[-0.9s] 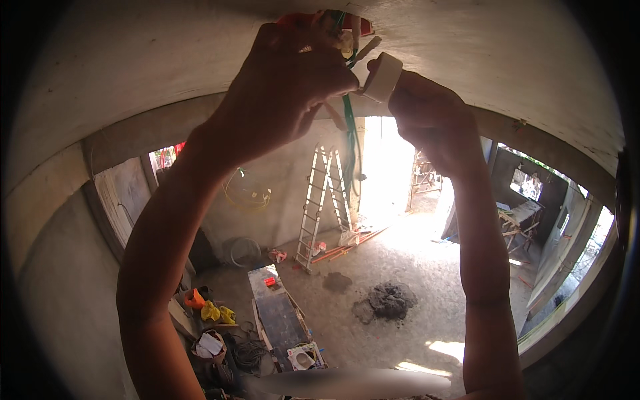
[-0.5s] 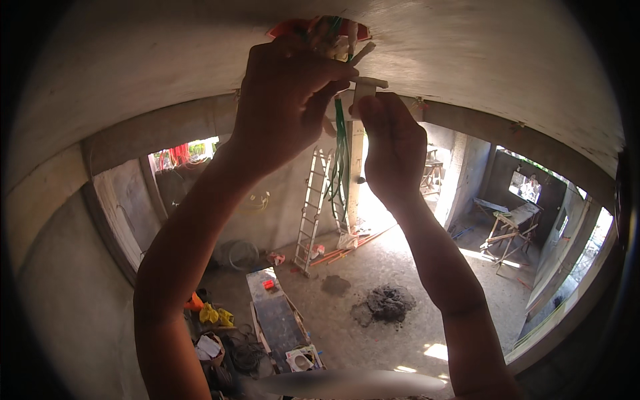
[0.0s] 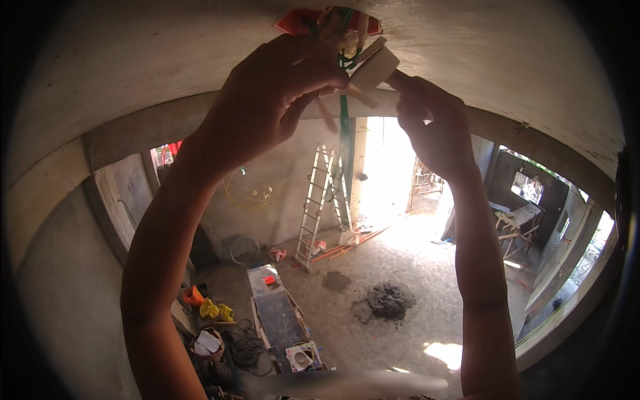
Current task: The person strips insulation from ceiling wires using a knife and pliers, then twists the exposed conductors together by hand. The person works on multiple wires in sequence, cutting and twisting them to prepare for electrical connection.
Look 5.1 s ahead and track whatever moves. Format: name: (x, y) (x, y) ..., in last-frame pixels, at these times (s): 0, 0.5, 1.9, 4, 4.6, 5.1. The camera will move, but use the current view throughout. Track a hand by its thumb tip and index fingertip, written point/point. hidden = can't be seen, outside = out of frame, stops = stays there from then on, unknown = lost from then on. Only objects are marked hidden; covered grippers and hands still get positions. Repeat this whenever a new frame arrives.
white tape roll: (374, 70) (365, 98) (373, 93) (332, 387) outside hidden
left hand: (324, 94)/(342, 81) (343, 72)/(362, 63) (350, 108)/(351, 100) (276, 290)/(264, 283) outside outside
right hand: (393, 101)/(383, 73) (365, 88)/(352, 107) (374, 150)/(370, 92) (337, 394)/(327, 382) outside outside

